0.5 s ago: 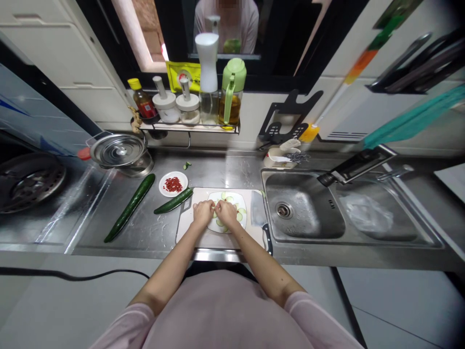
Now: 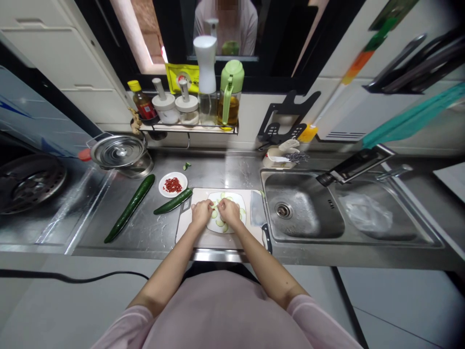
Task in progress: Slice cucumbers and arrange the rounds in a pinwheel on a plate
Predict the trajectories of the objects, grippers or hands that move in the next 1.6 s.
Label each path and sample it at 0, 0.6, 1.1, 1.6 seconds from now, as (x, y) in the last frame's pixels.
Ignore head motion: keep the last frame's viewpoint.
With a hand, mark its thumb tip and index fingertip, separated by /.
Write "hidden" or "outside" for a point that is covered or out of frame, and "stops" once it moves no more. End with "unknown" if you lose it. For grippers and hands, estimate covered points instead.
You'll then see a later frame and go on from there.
left hand: (209, 208)/(213, 206) (194, 223)/(197, 216) (204, 225)/(203, 221) (207, 225)/(206, 218)
right hand: (220, 204)/(219, 206) (252, 216)/(251, 218) (244, 227)/(245, 222) (244, 226)/(246, 223)

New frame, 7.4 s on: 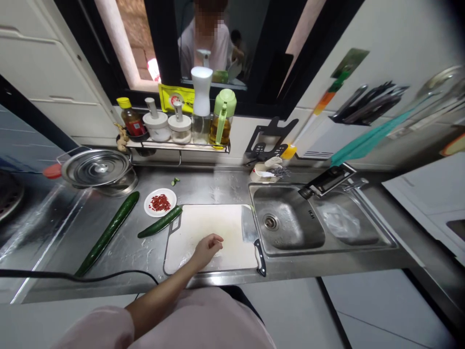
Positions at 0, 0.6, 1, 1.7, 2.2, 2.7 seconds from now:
empty white square plate: hidden hidden (385, 341) (246, 209) (223, 191) (220, 190)
left hand: (221, 245)/(222, 243) (221, 247)/(221, 244) (227, 252)/(226, 249) (233, 220)/(230, 216) (209, 201)/(210, 198) (206, 200)/(207, 197)

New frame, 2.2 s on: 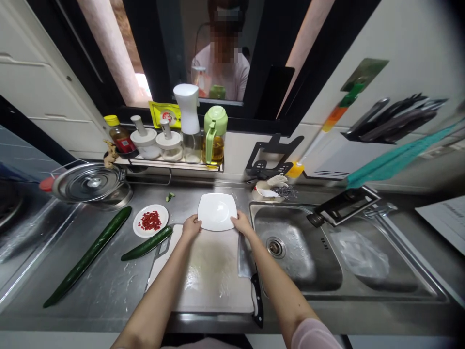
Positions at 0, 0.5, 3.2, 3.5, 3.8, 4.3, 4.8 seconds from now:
shorter cut cucumber: (147, 245) (147, 245) (165, 252) (186, 268) (192, 270) (191, 269) (181, 267)
right hand: (232, 218)/(232, 215) (229, 216)/(230, 213) (176, 254)/(175, 243) (198, 270)/(196, 259) (206, 277)/(204, 262) (247, 283)/(254, 271) (254, 285)/(256, 276)

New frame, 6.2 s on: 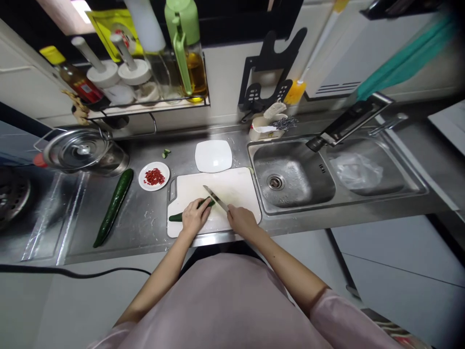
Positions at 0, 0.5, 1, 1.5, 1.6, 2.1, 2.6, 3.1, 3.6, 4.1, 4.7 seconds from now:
black-handled kitchen knife: (222, 205) (221, 206) (220, 206) (220, 205) (220, 205) (221, 205) (221, 206) (220, 203) (221, 205) (219, 203) (232, 197)
left hand: (208, 208)/(210, 198) (209, 208)/(210, 199) (209, 209)/(210, 201) (209, 208)/(210, 201) (209, 208)/(210, 201) (209, 209)/(211, 201) (210, 209)/(212, 201) (210, 210)/(212, 201) (210, 209)/(212, 201) (209, 209)/(212, 200) (205, 202)/(197, 191)
right hand: (230, 212)/(229, 212) (228, 215)/(227, 214) (230, 217)/(226, 218) (229, 217)/(225, 217) (230, 218)/(226, 217) (231, 218)/(226, 217) (231, 218)/(227, 217) (230, 217)/(225, 215) (229, 217)/(224, 215) (226, 215)/(222, 213) (240, 201)/(234, 197)

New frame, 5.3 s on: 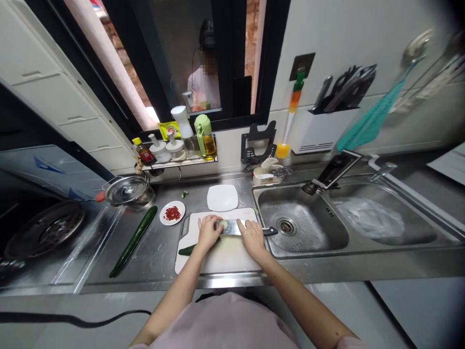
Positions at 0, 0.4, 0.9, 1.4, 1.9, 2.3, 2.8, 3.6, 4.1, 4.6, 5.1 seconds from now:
black-handled kitchen knife: (242, 228) (242, 230) (246, 232) (233, 234) (224, 240) (223, 241) (224, 242) (222, 241) stops
round cucumber slice: (225, 225) (201, 218) (196, 217) stops
left hand: (222, 224)/(223, 220) (198, 218)/(199, 217) (191, 218)/(193, 216) (211, 232)/(212, 229) (214, 241)/(217, 236) stops
right hand: (245, 230)/(238, 220) (250, 234)/(245, 224) (252, 239)/(249, 229) (236, 239)/(238, 242) (231, 248)/(230, 248) (230, 249)/(229, 249) (230, 251)/(229, 251) (229, 250)/(227, 251) (229, 250)/(227, 251) (229, 250)/(226, 250) (227, 245)/(226, 247)

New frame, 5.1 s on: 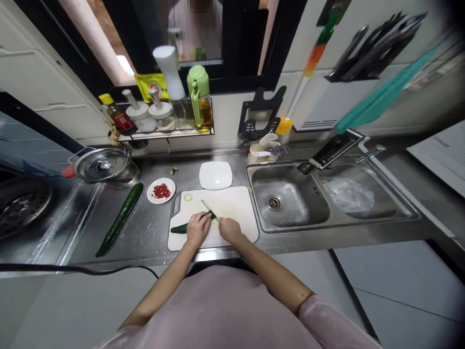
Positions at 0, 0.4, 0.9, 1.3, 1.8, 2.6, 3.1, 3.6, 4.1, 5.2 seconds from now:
black-handled kitchen knife: (216, 217) (230, 206) (236, 206) (238, 211) (240, 210) (236, 209) (224, 212) (218, 218) stops
round cucumber slice: hidden (220, 200) (218, 202) (219, 206) (195, 196) stops
left hand: (209, 219)/(212, 214) (201, 209)/(196, 199) (217, 202)/(217, 197) (215, 204)/(217, 204) (191, 196)/(192, 193) (192, 198)/(193, 197) (206, 217)/(209, 213) stops
right hand: (222, 223)/(221, 224) (237, 212)/(234, 202) (237, 211)/(232, 198) (242, 213)/(237, 203) (247, 215)/(243, 205) (241, 213)/(240, 208) (226, 216)/(227, 218) (224, 225)/(224, 224) (224, 227)/(223, 227) (224, 228)/(222, 228)

